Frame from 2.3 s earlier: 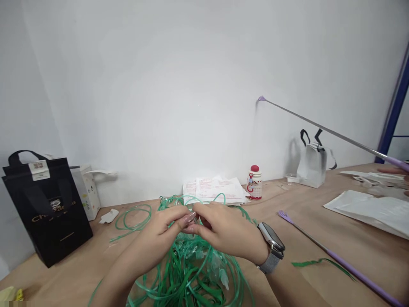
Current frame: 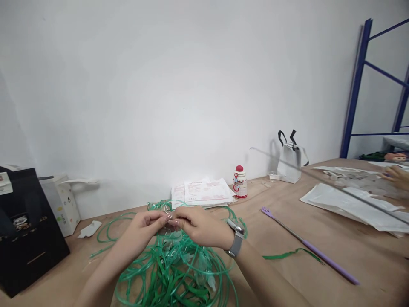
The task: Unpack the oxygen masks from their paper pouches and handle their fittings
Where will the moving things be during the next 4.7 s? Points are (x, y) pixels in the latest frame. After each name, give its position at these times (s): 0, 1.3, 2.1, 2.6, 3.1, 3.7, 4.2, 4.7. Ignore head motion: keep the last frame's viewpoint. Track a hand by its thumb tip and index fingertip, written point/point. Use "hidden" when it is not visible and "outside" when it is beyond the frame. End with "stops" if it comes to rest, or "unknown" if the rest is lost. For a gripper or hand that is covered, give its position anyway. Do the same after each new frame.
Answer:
clear green oxygen mask: (170, 223) (160, 213) (156, 220) (153, 217) (156, 220) (155, 214) (119, 201) hidden
left hand: (176, 214)/(178, 224) (157, 196)/(161, 205) (156, 207)/(155, 211) (152, 203)/(153, 206) (151, 211)/(150, 212) (156, 202)/(155, 208) (116, 191)/(116, 193) (159, 203)/(152, 192)
right hand: (176, 221)/(173, 229) (165, 230)/(174, 233) (158, 241)/(168, 251) (161, 234)/(166, 238) (160, 250)/(169, 267) (163, 235)/(175, 249) (161, 231)/(155, 228) (191, 202)/(194, 204)

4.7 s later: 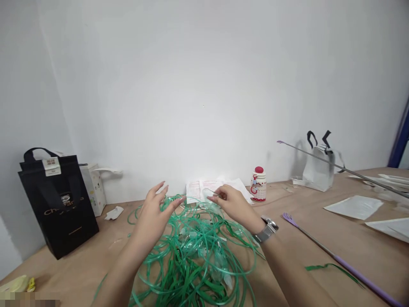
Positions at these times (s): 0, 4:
left hand: (181, 197)/(173, 185) (119, 171)/(112, 166)
right hand: (210, 199)/(213, 201) (199, 266)/(194, 259)

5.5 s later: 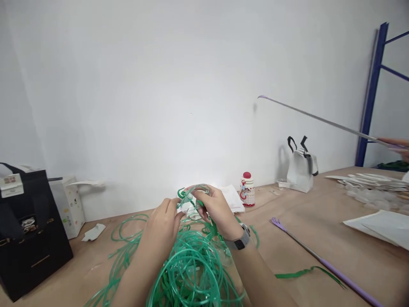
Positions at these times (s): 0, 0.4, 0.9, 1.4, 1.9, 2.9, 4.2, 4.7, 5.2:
clear green oxygen mask: (193, 202) (190, 194) (185, 199) (185, 200) (193, 200) (194, 202) (193, 200) (182, 204) (181, 209)
green elastic strap: (208, 223) (201, 222) (201, 228) (196, 222) (193, 210) (194, 208) (192, 211) (186, 229) (178, 238)
metal nose clip: hidden hidden hidden hidden hidden hidden (200, 188) (182, 200) (177, 202)
left hand: (181, 209)/(182, 206) (176, 206)/(177, 206) (180, 210)/(180, 224) (177, 211)/(177, 220) (186, 211)/(185, 223) (190, 212)/(188, 225) (154, 196)/(156, 193) (181, 209)/(174, 219) (171, 203)/(168, 204)
right hand: (193, 189)/(189, 190) (193, 182)/(188, 188) (192, 186)/(185, 186) (194, 186)/(189, 183) (191, 186)/(193, 200) (194, 184)/(192, 196) (201, 181)/(194, 190) (184, 190)/(173, 208) (184, 190)/(171, 206)

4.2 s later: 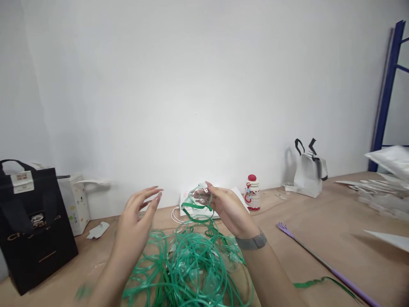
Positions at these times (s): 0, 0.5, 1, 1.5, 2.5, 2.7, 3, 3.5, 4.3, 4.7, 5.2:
clear green oxygen mask: (198, 202) (186, 206) (185, 210) (185, 212) (187, 218) (185, 221) (204, 216) (199, 220) (198, 226) (190, 227) (183, 229)
green elastic strap: (197, 213) (191, 232) (183, 240) (189, 251) (198, 231) (196, 228) (216, 252) (215, 238) (200, 260) (195, 265) (198, 238)
metal nose clip: (204, 189) (186, 202) (182, 203) hidden hidden hidden (193, 203) (189, 199) (189, 203) (186, 200) (173, 191)
left hand: (159, 197)/(160, 193) (186, 210)/(178, 220) (176, 205)/(172, 205) (176, 209)/(177, 214) (176, 204)/(177, 215) (181, 202)/(183, 204) (188, 202)/(184, 208) (184, 211)/(188, 222) (183, 210)/(182, 225) (177, 206)/(180, 219) (168, 195)/(168, 214)
right hand: (206, 183)/(198, 191) (189, 191)/(177, 210) (189, 192)/(176, 207) (184, 196)/(175, 216) (186, 196)/(189, 214) (187, 200)/(186, 211) (196, 193)/(200, 207) (197, 194)/(197, 202) (192, 197)/(197, 214) (187, 197)/(190, 210) (180, 202)/(185, 224)

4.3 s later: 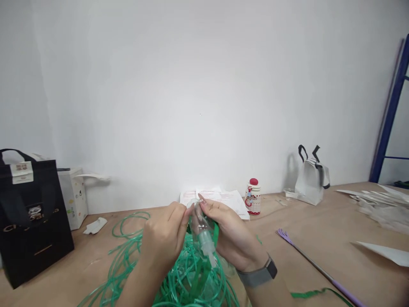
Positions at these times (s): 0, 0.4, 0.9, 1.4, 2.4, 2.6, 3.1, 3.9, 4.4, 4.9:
clear green oxygen mask: (203, 229) (194, 230) (188, 233) (205, 195) (191, 202) (187, 209) (189, 206) (192, 202) (196, 202) (223, 210)
green elastic strap: (206, 266) (200, 272) (202, 243) (205, 215) (196, 224) (195, 225) (199, 219) (199, 226) (187, 242) (196, 247)
metal nose clip: (194, 205) (190, 202) (175, 191) hidden hidden hidden hidden hidden hidden hidden
left hand: (187, 211)/(185, 227) (181, 207)/(183, 220) (171, 194)/(170, 214) (175, 215)/(168, 231) (191, 217)/(199, 217) (189, 229)/(193, 243) (199, 232)/(191, 245) (198, 222)/(182, 229) (186, 214)/(175, 238) (170, 216)/(165, 227)
right hand: (198, 199)/(202, 217) (193, 199)/(194, 212) (185, 203)/(190, 226) (213, 183)/(206, 190) (193, 197)/(192, 206) (191, 200)/(191, 215) (200, 192)/(197, 206) (202, 195)/(195, 208) (208, 195)/(200, 200) (220, 194)/(224, 195)

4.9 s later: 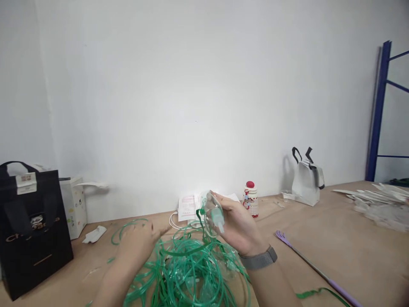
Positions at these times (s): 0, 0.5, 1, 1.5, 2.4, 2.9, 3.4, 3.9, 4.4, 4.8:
clear green oxygen mask: (213, 211) (209, 223) (207, 227) (209, 224) (219, 211) (221, 213) (226, 221) (235, 224) hidden hidden
green elastic strap: (189, 247) (194, 221) (191, 250) (197, 219) (170, 257) (161, 259) (164, 281) (164, 281) hidden hidden
left hand: (167, 220)/(162, 231) (193, 221)/(200, 224) (194, 219)/(194, 238) (193, 225)/(194, 244) (171, 223)/(161, 244) (164, 223)/(156, 236) (165, 221)/(159, 229) (152, 210)/(151, 210) (119, 211)/(129, 208) (114, 210)/(124, 208)
right hand: (211, 196)/(214, 198) (202, 197)/(206, 204) (198, 201)/(211, 214) (207, 203)/(219, 210) (215, 193)/(224, 203) (216, 196)/(223, 207) (219, 207)/(224, 215) (227, 209)/(229, 211) (196, 220)/(196, 221) (165, 248)/(166, 248)

